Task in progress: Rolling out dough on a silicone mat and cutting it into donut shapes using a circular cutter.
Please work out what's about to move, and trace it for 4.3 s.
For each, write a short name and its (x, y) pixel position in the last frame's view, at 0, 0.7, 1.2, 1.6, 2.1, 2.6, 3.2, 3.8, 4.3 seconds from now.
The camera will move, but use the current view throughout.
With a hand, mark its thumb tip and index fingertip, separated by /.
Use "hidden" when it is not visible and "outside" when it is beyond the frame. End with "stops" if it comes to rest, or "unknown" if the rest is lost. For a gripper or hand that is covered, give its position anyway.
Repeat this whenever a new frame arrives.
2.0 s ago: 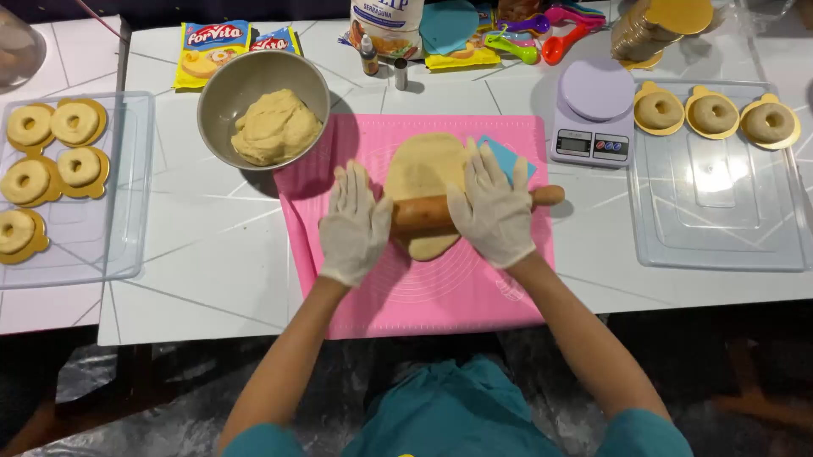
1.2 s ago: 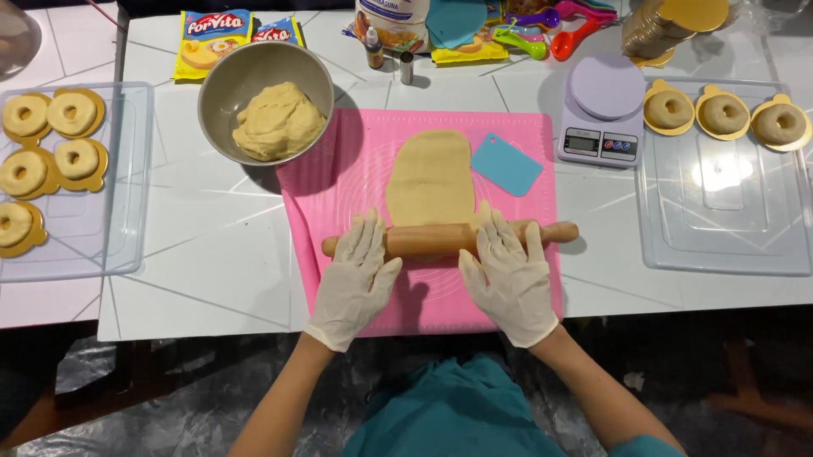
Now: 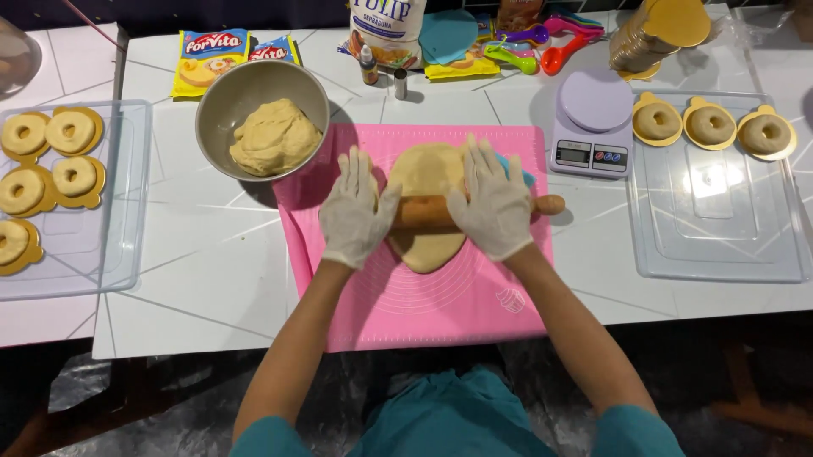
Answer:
wooden rolling pin: (442, 211) (443, 224) (441, 179) (442, 199) (443, 190) (444, 195) (441, 181) (446, 220) (445, 171)
left hand: (400, 189)/(363, 156) (401, 219)/(362, 177) (403, 123)/(351, 91) (406, 177)/(367, 137) (413, 173)/(372, 136) (408, 176)/(373, 142) (415, 146)/(370, 117) (420, 245)/(387, 201) (415, 120)/(383, 145)
right hand: (455, 186)/(465, 149) (444, 218)/(470, 184) (448, 121)/(477, 97) (448, 170)/(471, 135) (447, 162)/(478, 120) (444, 170)/(476, 135) (445, 147)/(478, 111) (446, 230)/(483, 180) (452, 131)/(473, 107)

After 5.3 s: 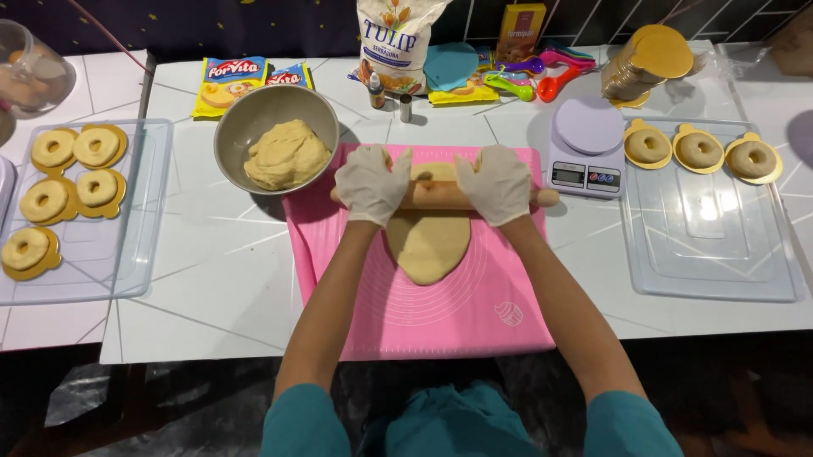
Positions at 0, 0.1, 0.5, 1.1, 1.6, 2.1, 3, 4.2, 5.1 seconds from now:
wooden rolling pin: (445, 196) (444, 190) (444, 214) (446, 182) (443, 187) (442, 214) (444, 238) (446, 246) (445, 223)
left hand: (417, 161)/(388, 174) (413, 149)/(385, 166) (419, 205)/(390, 219) (399, 119)/(395, 151) (405, 137)/(392, 164) (403, 202)/(375, 217) (408, 247)/(385, 212) (388, 249)/(392, 228) (397, 185)/(372, 154)
right hand: (458, 161)/(478, 175) (459, 152)/(482, 164) (461, 197)/(482, 211) (468, 158)/(475, 156) (463, 148)/(479, 163) (455, 203)/(479, 219) (463, 243)/(480, 206) (467, 249)/(475, 228) (467, 178)/(481, 151)

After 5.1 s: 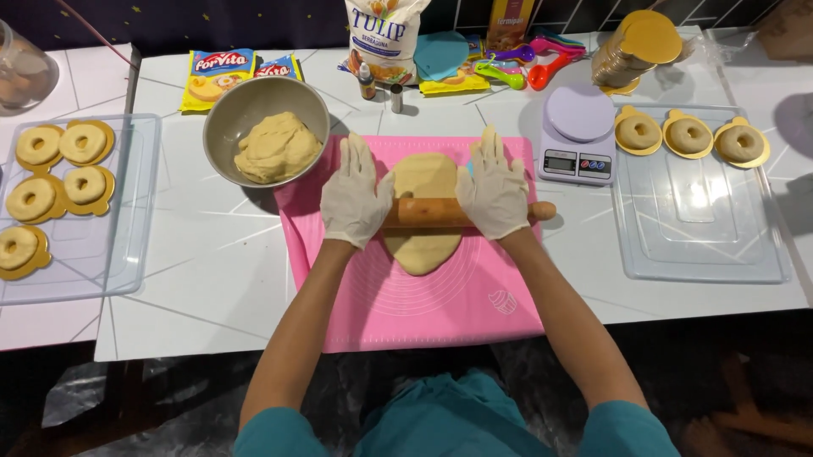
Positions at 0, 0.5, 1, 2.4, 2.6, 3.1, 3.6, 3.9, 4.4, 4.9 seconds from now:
wooden rolling pin: (440, 213) (441, 259) (439, 227) (441, 266) (443, 276) (437, 243) (430, 233) (431, 210) (435, 251) (432, 205)
left hand: (391, 176)/(365, 145) (402, 264)/(379, 245) (396, 192)/(355, 162) (401, 266)/(375, 233) (403, 302)/(379, 259) (391, 274)/(365, 238) (386, 239)/(364, 185) (390, 177)/(357, 141) (401, 265)/(378, 225) (391, 171)/(370, 183)
right hand: (461, 168)/(474, 141) (473, 253)/(473, 231) (447, 196)/(479, 160) (457, 267)/(463, 243) (464, 292)/(490, 240) (467, 280)/(488, 238) (455, 230)/(470, 178) (459, 172)/(474, 135) (453, 262)/(477, 232) (454, 160)/(475, 133)

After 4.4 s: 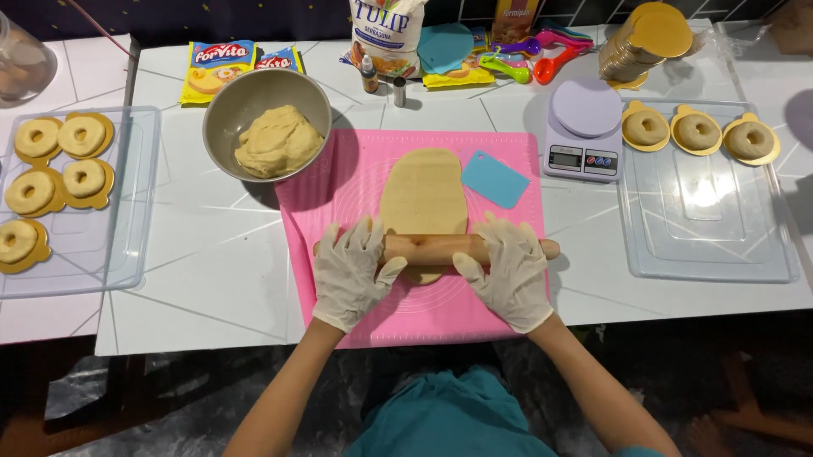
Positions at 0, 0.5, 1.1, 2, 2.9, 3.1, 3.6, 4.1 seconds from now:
wooden rolling pin: (437, 250) (434, 203) (434, 225) (431, 192) (433, 173) (431, 194) (432, 161) (433, 177)
left hand: (403, 263)/(379, 223) (393, 168)/(371, 180) (397, 213)/(371, 230) (392, 189)/(384, 190) (397, 172)/(382, 143) (397, 222)/(382, 192) (399, 146)/(383, 117) (404, 183)/(389, 151)
right hand: (455, 261)/(480, 231) (457, 157)/(478, 129) (459, 210)/(465, 197) (458, 178)/(473, 191) (453, 170)/(469, 132) (452, 234)/(467, 185) (446, 147)/(466, 115) (451, 181)/(470, 145)

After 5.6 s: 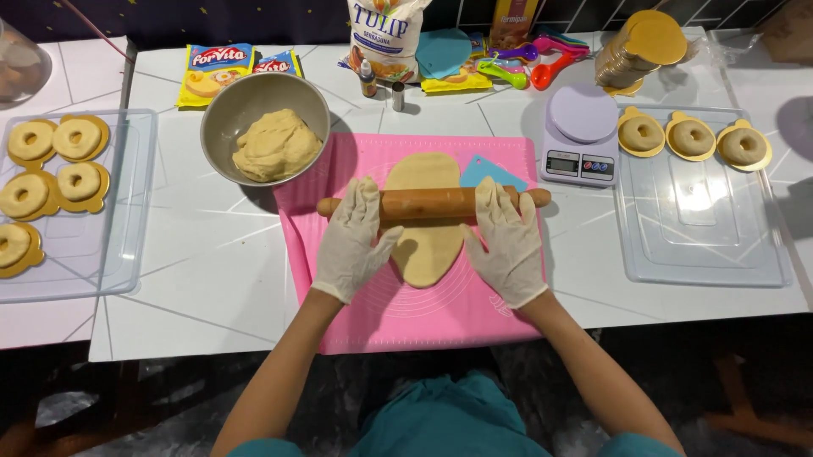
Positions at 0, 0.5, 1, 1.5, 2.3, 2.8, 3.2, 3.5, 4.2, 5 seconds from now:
wooden rolling pin: (434, 203) (437, 176) (436, 208) (437, 177) (435, 212) (436, 221) (435, 220) (433, 231) (435, 237) (464, 155)
left hand: (402, 231)/(373, 185) (403, 165)/(366, 132) (405, 220)/(368, 180) (398, 151)/(364, 122) (405, 227)/(375, 189) (404, 236)/(379, 222) (399, 230)/(378, 211) (393, 242)/(378, 226) (298, 196)/(315, 210) (288, 205)/(303, 219)
right hand: (462, 225)/(479, 183) (457, 158)/(473, 129) (471, 204)/(489, 181) (459, 138)/(480, 119) (455, 224)/(479, 182) (467, 225)/(478, 197) (470, 211)/(475, 191) (461, 229)/(466, 207) (438, 259)/(446, 211) (465, 171)/(479, 149)

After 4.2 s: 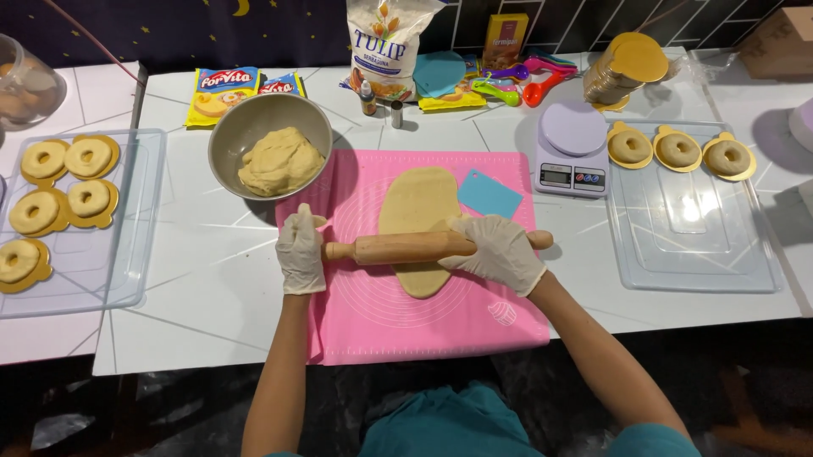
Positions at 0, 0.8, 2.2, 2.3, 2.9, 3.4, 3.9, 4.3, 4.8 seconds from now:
wooden rolling pin: (437, 246) (463, 167) (429, 141) stops
blue plastic dough scraper: (490, 196) (490, 196) (490, 196) (490, 196) (482, 194) (480, 197) (477, 168) (360, 195) (414, 191)
left hand: (304, 208)/(320, 221) (294, 216)/(308, 229) (301, 220)/(296, 251) stops
right hand: (440, 267)/(447, 220) (464, 181)/(478, 161) (441, 144)/(450, 121) (451, 128)/(460, 110) (463, 220)/(485, 178) (462, 221)/(484, 183) (473, 163)/(475, 164) (367, 205)/(367, 198) (419, 201)/(417, 198)

